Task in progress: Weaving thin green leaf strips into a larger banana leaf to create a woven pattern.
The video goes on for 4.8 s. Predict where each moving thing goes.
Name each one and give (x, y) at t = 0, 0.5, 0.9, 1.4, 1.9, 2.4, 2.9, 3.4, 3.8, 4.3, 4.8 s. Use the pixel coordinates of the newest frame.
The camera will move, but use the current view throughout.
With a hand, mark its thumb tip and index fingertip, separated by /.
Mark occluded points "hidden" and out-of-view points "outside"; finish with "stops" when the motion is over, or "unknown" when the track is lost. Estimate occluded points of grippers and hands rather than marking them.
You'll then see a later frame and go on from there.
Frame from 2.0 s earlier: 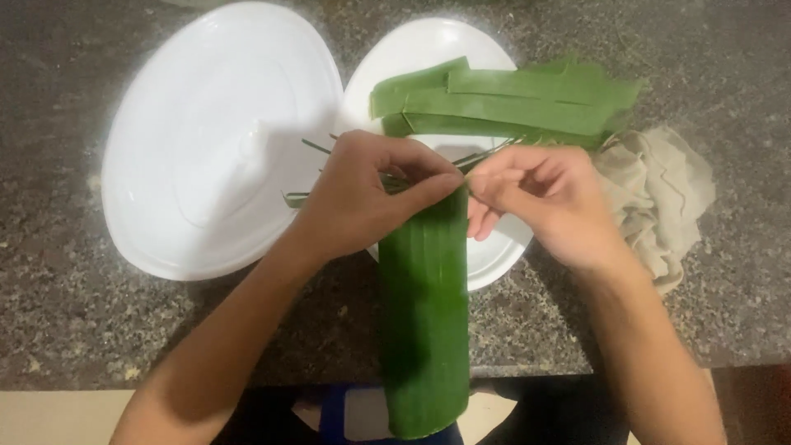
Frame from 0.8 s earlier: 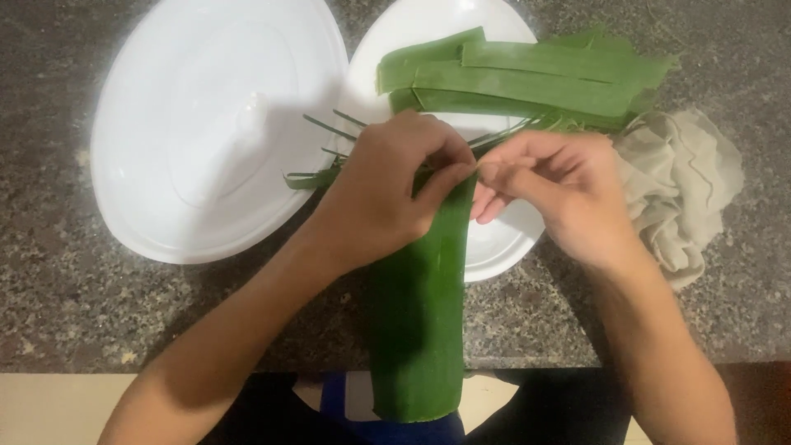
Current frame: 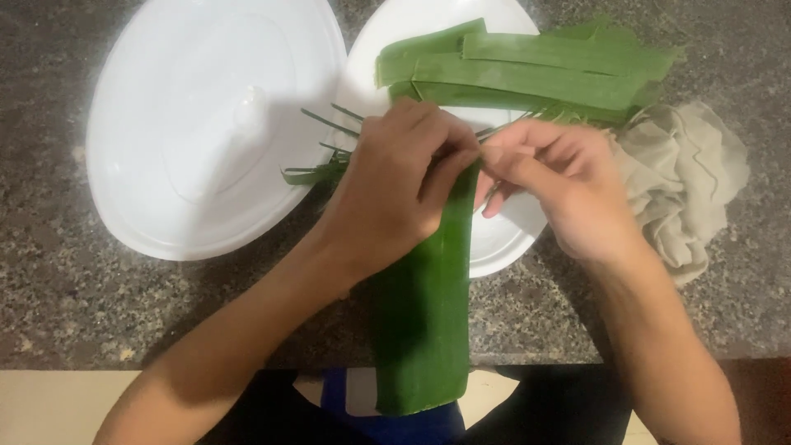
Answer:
long dark green banana leaf piece: (423, 282) (425, 281) (426, 282) (425, 281) (423, 288) (399, 227) (320, 173) (324, 228) (352, 257) (429, 271) (435, 278)
thin green leaf strip: hidden hidden hidden hidden hidden (431, 162) (455, 197) (471, 168) hidden hidden hidden
left hand: (470, 151)/(468, 165) (471, 153)/(473, 167) (475, 158)/(475, 168) (476, 156)/(475, 164) (471, 168)/(462, 186) (380, 61)/(374, 106) (288, 35)/(281, 42) (288, 55)/(280, 73) (366, 90)/(376, 100) (456, 130)/(473, 131) (459, 154)/(466, 155)
right hand: (489, 160)/(478, 173) (485, 159)/(477, 179) (477, 169)/(476, 184) (479, 175)/(475, 180) (472, 196)/(468, 208) (463, 237)/(455, 243) (484, 253)/(487, 257) (549, 194)/(545, 203) (551, 166)/(555, 180) (473, 181)/(466, 191) (494, 156)/(481, 159)

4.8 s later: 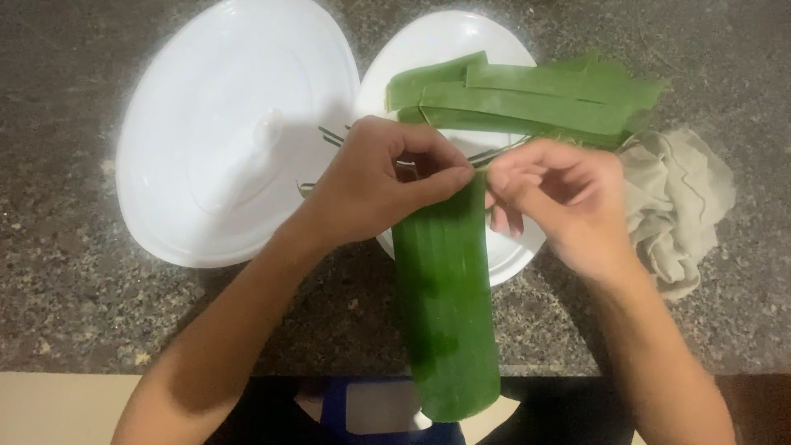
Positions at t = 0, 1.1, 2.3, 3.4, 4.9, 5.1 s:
long dark green banana leaf piece: (444, 292) (435, 299) (450, 295) (433, 293) (331, 205) (334, 219)
thin green leaf strip: hidden hidden hidden (467, 206) (433, 168) (439, 168)
left hand: (468, 177)/(473, 178) (483, 193)/(480, 199) (484, 186)/(482, 186) (462, 153)/(456, 165) (315, 88)/(314, 99) (308, 89)/(310, 94)
right hand: (499, 180)/(487, 183) (500, 185)/(489, 202) (485, 196)/(483, 211) (471, 229)/(485, 251) (546, 264)/(523, 266) (554, 231)/(539, 232)

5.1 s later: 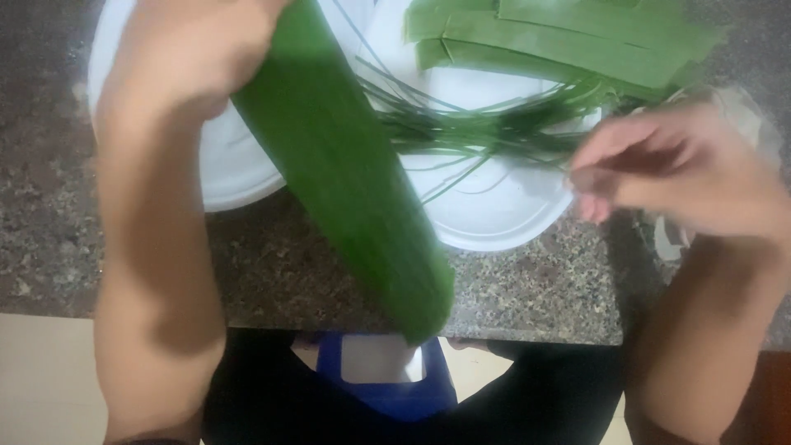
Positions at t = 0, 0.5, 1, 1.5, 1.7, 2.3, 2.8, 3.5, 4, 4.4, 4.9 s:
long dark green banana leaf piece: (342, 167) (349, 204) (472, 244) (470, 255) (468, 261) (458, 261) (466, 263) (471, 257) (473, 254) (467, 251) (464, 243)
left hand: (318, 1)/(318, 11) (373, 7)/(386, 33) (522, 115)/(535, 109) (522, 136)/(524, 141) (525, 141)/(524, 149) (521, 146)/(518, 152) (524, 145)/(524, 153) (521, 126)/(522, 134) (526, 127)/(525, 128) (525, 126)/(514, 138) (518, 113)/(503, 131)
right hand: (589, 193)/(571, 193) (588, 145)/(585, 153) (533, 164)/(526, 167) (553, 143)/(545, 141) (556, 143)/(545, 147) (547, 139)/(537, 150) (544, 145)/(537, 154) (535, 134)/(518, 147) (532, 134)/(516, 141) (518, 145)/(505, 148) (513, 157)/(507, 168)

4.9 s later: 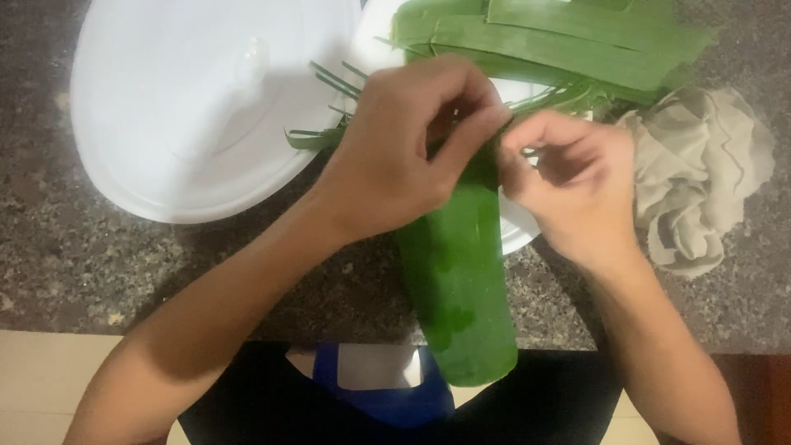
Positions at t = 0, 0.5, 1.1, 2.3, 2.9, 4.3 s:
long dark green banana leaf piece: (452, 247) (402, 166) (332, 93) (436, 206) (384, 203) (436, 268)
thin green leaf strip: hidden hidden (496, 98) (495, 93) (478, 88) hidden
left hand: (503, 115)/(488, 133) outside/(315, 15) outside (423, 12)/(423, 44) (391, 14)/(400, 58) (487, 129)/(490, 142)
right hand: (501, 159)/(495, 170) (481, 201)/(487, 206) (547, 168)/(533, 171) (465, 188)/(475, 206) (509, 128)/(505, 114) (512, 135)/(499, 139)

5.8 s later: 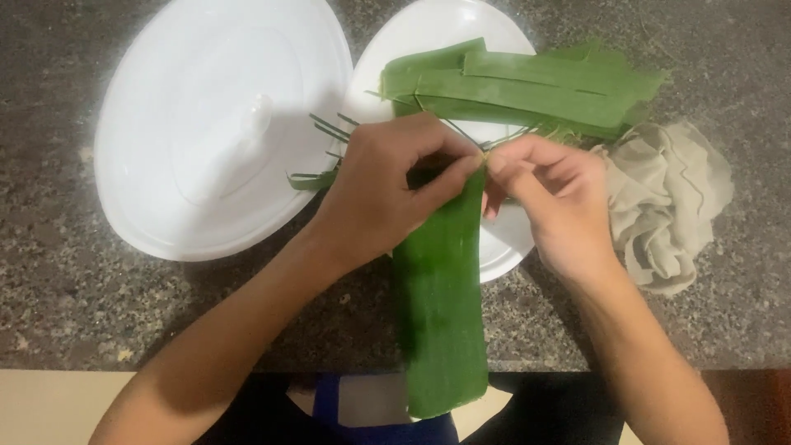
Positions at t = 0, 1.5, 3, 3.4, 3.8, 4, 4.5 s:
long dark green banana leaf piece: (439, 284) (443, 278) (382, 184) (357, 166) (325, 151) (339, 191) (332, 250)
thin green leaf strip: hidden hidden (394, 116) (379, 119) (387, 139) (400, 141) hidden
left hand: (482, 165)/(483, 173) (470, 156)/(469, 156) (316, 26)/(336, 46) (267, 6)/(286, 27) (264, 20)/(279, 44) (274, 29)/(286, 51) (368, 104)/(361, 117)
right hand: (493, 163)/(478, 177) (488, 172)/(473, 190) (472, 230)/(475, 240) (490, 228)/(486, 238) (525, 211)/(516, 223) (548, 183)/(532, 198) (540, 165)/(537, 171)

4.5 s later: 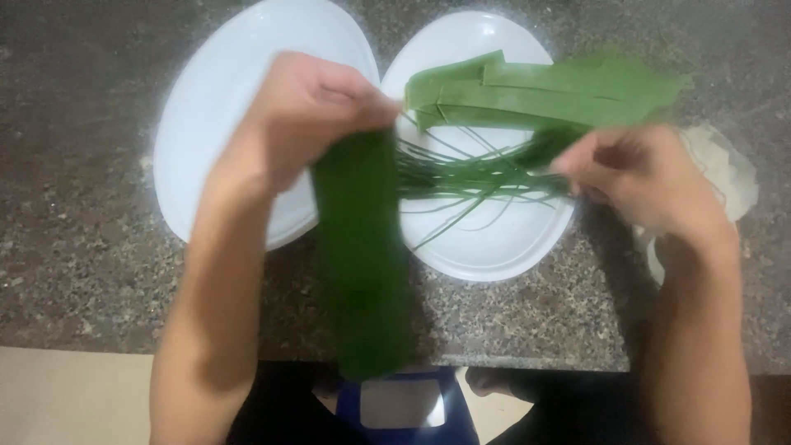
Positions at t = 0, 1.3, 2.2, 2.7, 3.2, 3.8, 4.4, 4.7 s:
long dark green banana leaf piece: (363, 245) (453, 287) (453, 293) (455, 282) (455, 280) (458, 275) (440, 238) hidden
thin green leaf strip: hidden hidden hidden hidden hidden hidden (464, 164) (416, 137)
left hand: (398, 112)/(390, 124) (502, 177)/(506, 178) (507, 187)/(501, 191) (506, 172)/(505, 173) (506, 170)/(502, 174) (506, 165)/(505, 166) (457, 104)/(446, 124) unknown
right hand: (559, 168)/(557, 174) (519, 178)/(512, 187) (520, 182)/(511, 194) (518, 177)/(508, 192) (511, 181)/(507, 199) (504, 188)/(504, 211) (486, 229)/(500, 240) (485, 246)/(495, 255)

